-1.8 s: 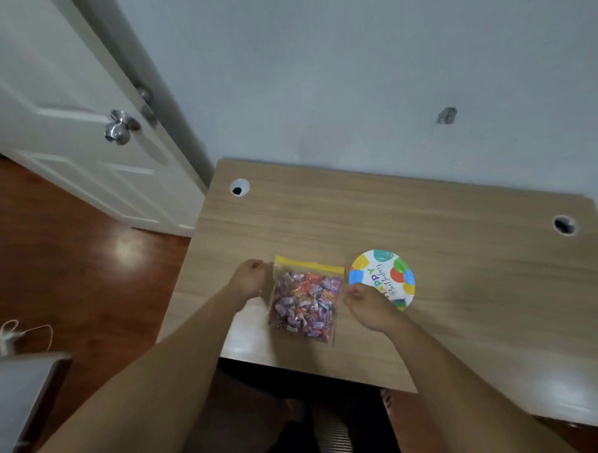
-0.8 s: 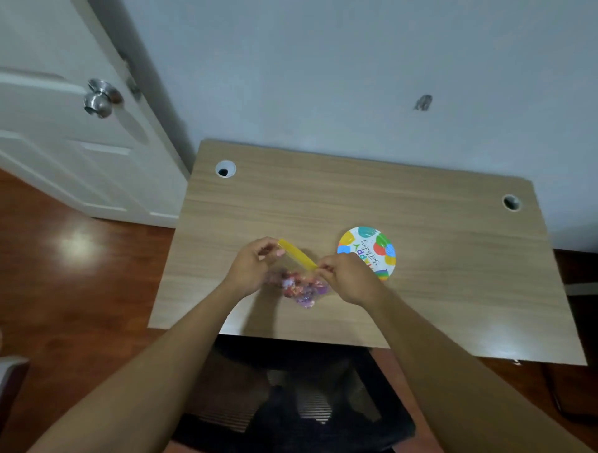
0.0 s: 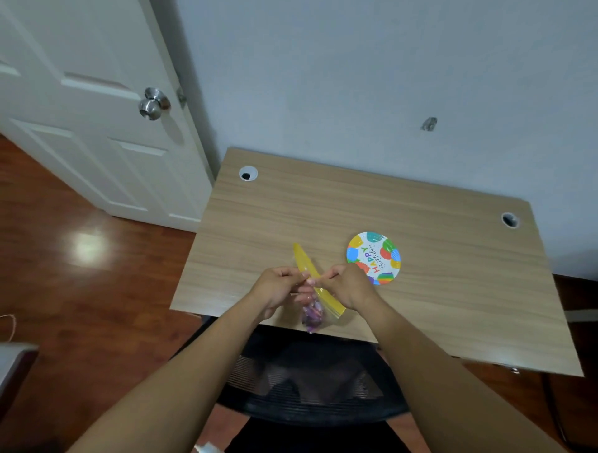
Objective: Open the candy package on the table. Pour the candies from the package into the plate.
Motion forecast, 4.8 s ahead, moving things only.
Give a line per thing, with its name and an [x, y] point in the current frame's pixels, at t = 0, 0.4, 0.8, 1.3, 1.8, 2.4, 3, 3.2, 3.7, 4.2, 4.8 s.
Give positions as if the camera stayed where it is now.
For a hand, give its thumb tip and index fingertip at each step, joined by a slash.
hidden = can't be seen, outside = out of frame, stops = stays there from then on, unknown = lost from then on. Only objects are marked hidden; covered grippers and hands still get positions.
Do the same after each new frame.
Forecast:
clear zip bag with yellow seal: [316, 294] [316, 288] [313, 280] [311, 281] [322, 291] [344, 273] [364, 268] [373, 272] [382, 280] [383, 284] [382, 285]
pile of wrapped candies: [313, 313] [317, 309] [313, 297] [311, 287] [326, 288] [344, 289] [372, 286] [381, 291] [389, 289] stops
left hand: [308, 276]/[308, 278] [307, 274]/[311, 277] [300, 269]/[307, 275] [276, 271]/[270, 272] [276, 293]/[280, 300] [324, 260]/[331, 267] [349, 248]/[351, 246] [358, 246]/[357, 243] [368, 252]/[365, 259] [370, 255]/[372, 267] [369, 257]/[380, 274]
right hand: [309, 281]/[323, 286] [314, 269]/[320, 279] [315, 265]/[320, 274] [344, 255]/[352, 264] [340, 269]/[348, 273] [368, 241]/[365, 254] [389, 249]/[376, 254] [397, 255]/[386, 257] [398, 266]/[392, 270] [400, 269]/[391, 271] [399, 269]/[393, 276]

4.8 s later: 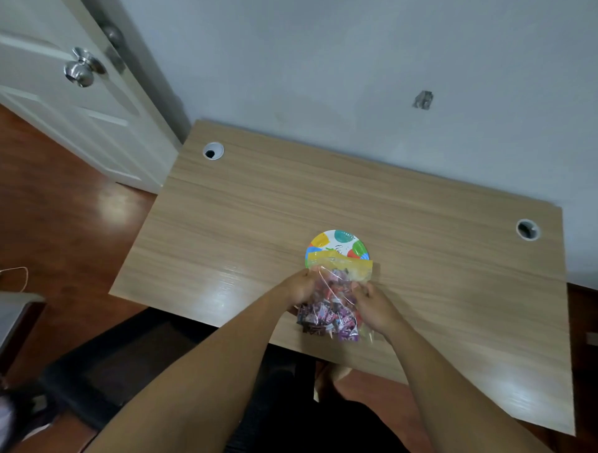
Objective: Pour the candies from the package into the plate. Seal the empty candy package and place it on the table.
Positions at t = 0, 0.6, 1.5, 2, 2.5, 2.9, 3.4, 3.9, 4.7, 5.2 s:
clear zip bag with yellow seal: [335, 296] [336, 297] [341, 306] [342, 309] [342, 312] [340, 312] [341, 313] [328, 296] [228, 281] [192, 284]
pile of wrapped candies: [330, 306] [331, 300] [333, 287] [335, 281] [336, 279] [336, 265] [338, 261] stops
left hand: [317, 265]/[329, 285] [321, 263]/[321, 289] [321, 280]/[324, 297] [321, 285]/[320, 298] [323, 289]/[321, 300] [322, 289]/[320, 298] [321, 293]/[320, 299] [306, 280]/[308, 273] [187, 271]/[188, 266] [181, 272]/[183, 271]
right hand: [352, 283]/[349, 288] [355, 282]/[351, 288] [356, 295]/[352, 296] [359, 294]/[357, 301] [362, 297]/[358, 302] [360, 297]/[363, 307] [365, 301]/[369, 312] [348, 292]/[349, 295] [260, 284]/[262, 288] [187, 287]/[197, 261]

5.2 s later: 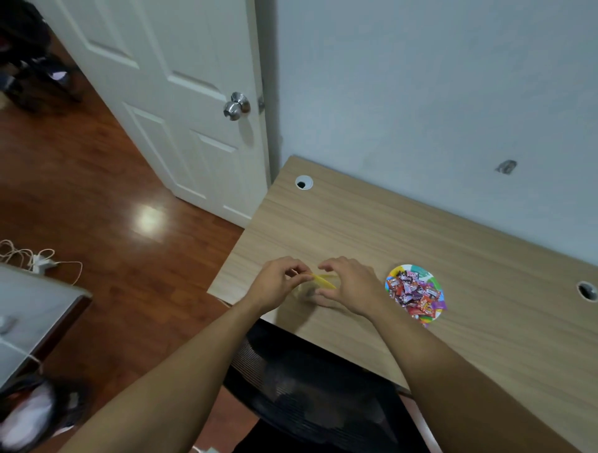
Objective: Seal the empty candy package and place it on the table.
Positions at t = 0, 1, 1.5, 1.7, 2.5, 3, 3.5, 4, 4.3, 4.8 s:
clear zip bag with yellow seal: [318, 289] [304, 284] [297, 284] [295, 283] [300, 287] [326, 291] [321, 287] [314, 290] stops
left hand: [311, 277]/[309, 277] [286, 272]/[285, 273] [267, 266]/[266, 267] [261, 265]/[260, 266] [266, 275]/[262, 274] [319, 284]/[321, 278] [309, 273]/[302, 271] [297, 271]/[290, 269] [290, 270]/[283, 267] [292, 272]/[287, 273]
right hand: [316, 290]/[320, 270] [298, 272]/[301, 271] [306, 275]/[313, 273] [311, 277]/[317, 274] [328, 284]/[338, 285] [335, 287]/[344, 288] [341, 283]/[350, 285] [341, 285]/[351, 289] [342, 285]/[352, 290] [342, 284]/[346, 286]

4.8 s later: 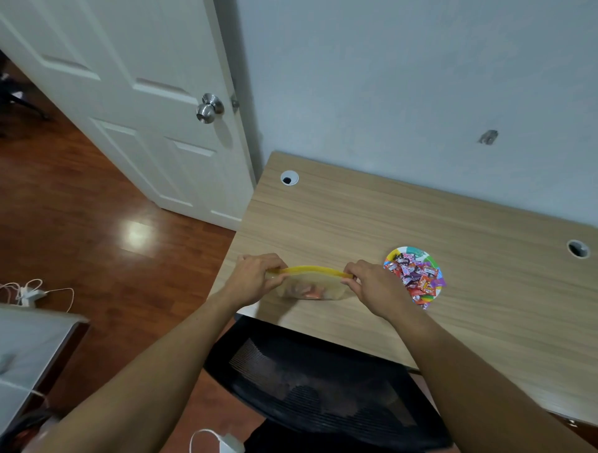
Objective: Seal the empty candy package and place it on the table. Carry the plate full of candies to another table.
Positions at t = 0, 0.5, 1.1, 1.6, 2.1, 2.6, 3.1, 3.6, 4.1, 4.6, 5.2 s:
clear zip bag with yellow seal: [313, 283] [321, 282] [330, 271] [331, 250] [326, 245] stops
colorful birthday paper plate: [413, 276] [413, 276] [413, 276] [413, 276] [413, 276] [413, 276] [414, 275] [415, 273] [412, 274] [410, 273] [405, 250]
pile of wrapped candies: [415, 277] [415, 277] [415, 277] [415, 277] [415, 277] [415, 277] [417, 276] [417, 275] [414, 275] [412, 273] [407, 251]
left hand: [290, 272]/[285, 273] [299, 266]/[297, 266] [306, 251]/[306, 251] [323, 242]/[330, 221] [383, 279]/[380, 276] [386, 283]/[385, 281] [387, 281]/[385, 280] [388, 278]/[385, 277] [388, 276]/[386, 275] [384, 275]/[384, 275] [376, 249]/[378, 246]
right hand: [342, 277]/[346, 279] [348, 274]/[352, 279] [362, 262]/[369, 266] [421, 269]/[417, 266] [436, 309]/[439, 321] [421, 308]/[420, 315] [436, 285]/[441, 287] [450, 276]/[449, 272] [432, 281]/[440, 281] [439, 276]/[436, 277] [441, 259]/[435, 259]

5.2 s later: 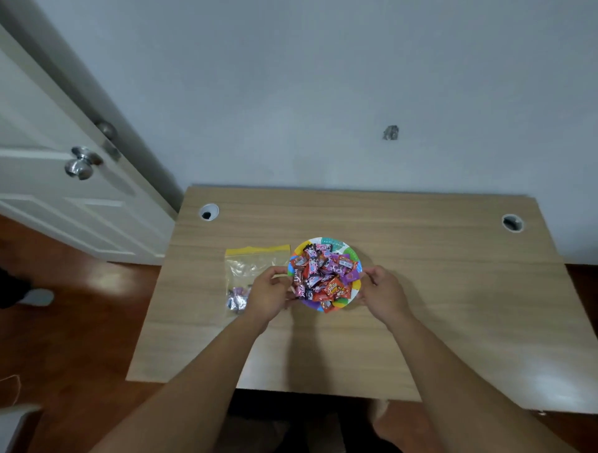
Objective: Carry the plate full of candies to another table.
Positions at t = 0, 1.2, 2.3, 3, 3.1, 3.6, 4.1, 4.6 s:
colorful birthday paper plate: [325, 274] [494, 387] outside outside outside hidden hidden hidden
pile of wrapped candies: [324, 276] [478, 374] outside outside outside outside outside outside
left hand: [291, 281]/[293, 278] [458, 382]/[465, 384] outside outside outside unknown
right hand: [364, 276]/[358, 277] [576, 446]/[566, 449] outside unknown

